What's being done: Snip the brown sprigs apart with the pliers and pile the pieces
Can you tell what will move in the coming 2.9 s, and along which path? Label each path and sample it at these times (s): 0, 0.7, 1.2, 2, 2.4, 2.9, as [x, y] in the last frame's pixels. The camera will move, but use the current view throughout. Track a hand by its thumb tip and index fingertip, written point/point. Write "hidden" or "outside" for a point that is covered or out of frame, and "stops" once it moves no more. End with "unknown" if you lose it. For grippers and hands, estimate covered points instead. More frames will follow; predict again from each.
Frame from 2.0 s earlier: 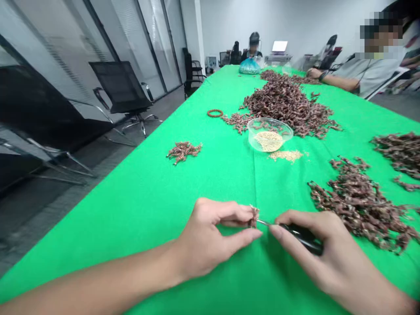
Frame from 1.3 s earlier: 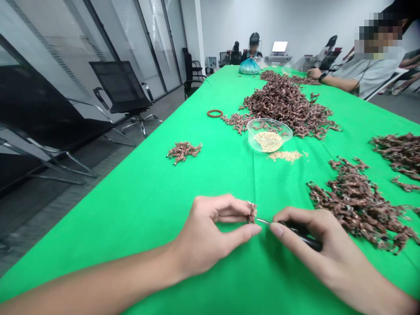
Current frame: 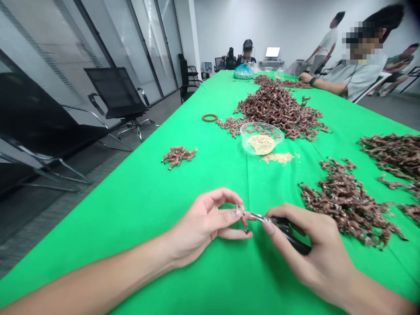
black-handled pliers: [281, 228] [279, 235] [279, 235] [280, 237] [280, 238] [283, 231]
brown sprig: [243, 217] [249, 230] [254, 230] [254, 234] [256, 236] [247, 230]
left hand: [245, 212]/[242, 209] [253, 229]/[251, 220] [254, 233]/[247, 228] [253, 235]/[248, 227] [253, 236]/[247, 228] [249, 221]/[252, 217]
right hand: [268, 229]/[266, 226] [264, 239]/[262, 240] [265, 238]/[263, 241] [265, 239]/[263, 245] [266, 238]/[267, 247] [274, 229]/[279, 219]

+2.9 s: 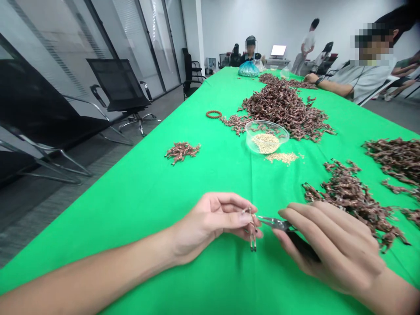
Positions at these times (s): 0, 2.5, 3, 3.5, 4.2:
brown sprig: [252, 227] [244, 230] [245, 225] [245, 225] [248, 220]
left hand: [255, 219]/[257, 215] [255, 219]/[260, 225] [254, 218]/[258, 223] [258, 229]/[254, 226] [260, 234]/[254, 217]

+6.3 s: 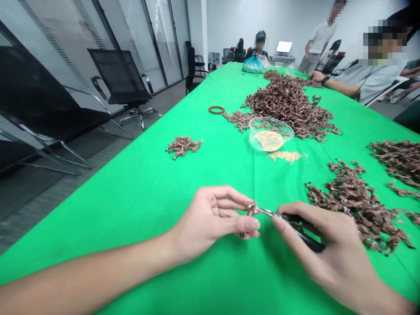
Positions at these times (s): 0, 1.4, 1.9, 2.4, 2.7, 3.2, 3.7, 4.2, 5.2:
black-handled pliers: [291, 225] [282, 229] [283, 229] [289, 231] [292, 227] [287, 226] [285, 221] [285, 222] [284, 225]
brown sprig: [250, 216] [248, 218] [250, 218] [251, 219] [249, 215] [245, 207] [245, 206] [247, 218] [244, 214]
left hand: [264, 233]/[252, 208] [261, 219]/[256, 213] [265, 228]/[255, 212] [264, 245]/[253, 213] [261, 235]/[248, 207] [261, 226]/[245, 205] [261, 230]/[246, 201] [253, 222]/[261, 201] [255, 224]/[250, 213]
right hand: [278, 224]/[278, 224] [279, 230]/[280, 227] [276, 231]/[283, 222] [273, 233]/[279, 242] [276, 226]/[275, 226] [271, 226]/[270, 225] [268, 223]/[268, 226] [269, 222]/[269, 226] [267, 226]/[268, 228]

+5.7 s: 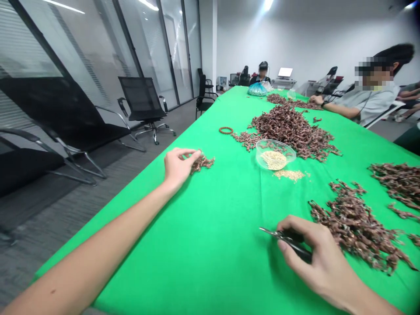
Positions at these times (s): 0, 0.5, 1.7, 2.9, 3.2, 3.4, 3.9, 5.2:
black-handled pliers: [289, 242] [287, 220] [281, 240] [294, 221] [296, 222] [293, 222] [286, 227] [286, 228]
brown sprig: hidden hidden hidden [260, 192] [265, 211] [261, 211] [263, 210] [266, 213]
left hand: [200, 152]/[197, 152] [216, 159]/[215, 159] [270, 189]/[273, 189] [263, 196]/[255, 201] [272, 216]/[265, 209] [270, 217]/[263, 212] [270, 218]/[263, 215] [269, 215]/[267, 225]
right hand: [279, 242]/[280, 242] [296, 215]/[277, 227] [286, 228]/[278, 258] [300, 220]/[294, 242] [301, 226]/[290, 235] [294, 230]/[281, 225] [281, 228]/[284, 217] [281, 230]/[284, 222]

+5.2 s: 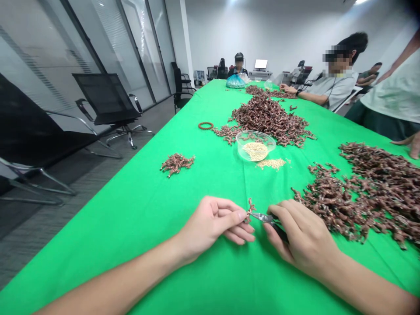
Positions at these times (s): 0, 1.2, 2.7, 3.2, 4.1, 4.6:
black-handled pliers: [271, 221] [269, 222] [272, 225] [278, 219] [279, 226] [291, 225]
brown sprig: [249, 210] [245, 207] [249, 220] [239, 201] [250, 212] [256, 212]
left hand: [251, 213]/[251, 223] [259, 216]/[251, 220] [259, 224]/[261, 215] [242, 202]/[243, 189] [251, 215]/[250, 200] [252, 215]/[250, 211]
right hand: [267, 224]/[268, 215] [264, 224]/[265, 218] [265, 227]/[266, 220] [270, 221]/[267, 219] [270, 231]/[267, 227] [276, 223]/[272, 224]

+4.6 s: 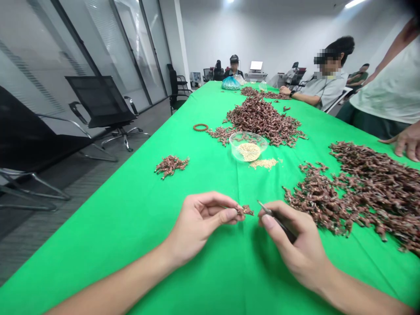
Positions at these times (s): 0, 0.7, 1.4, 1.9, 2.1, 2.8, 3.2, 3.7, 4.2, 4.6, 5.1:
black-handled pliers: [277, 222] [277, 212] [266, 230] [267, 239] [266, 240] [267, 235] [266, 235] [266, 226] [263, 215] [257, 233] [259, 235]
brown sprig: [244, 211] [250, 224] [243, 229] [244, 239] [244, 242] [244, 223] [242, 221] [239, 214] [218, 189] [178, 161] hidden
left hand: [240, 213]/[239, 210] [252, 241]/[252, 226] [240, 234]/[249, 229] [241, 239]/[246, 242] [242, 242]/[244, 244] [238, 229]/[244, 227] [237, 229]/[245, 224] [233, 219]/[242, 215] [216, 195]/[220, 193] [179, 165]/[181, 162] [179, 168]/[177, 160]
right hand: [263, 220]/[260, 222] [256, 217]/[260, 225] [264, 233]/[259, 225] [262, 238]/[261, 233] [262, 239]/[260, 236] [260, 233]/[259, 232] [259, 236]/[259, 230] [264, 227]/[261, 223] [261, 214]/[263, 226] [252, 232]/[253, 241] [253, 234]/[253, 243]

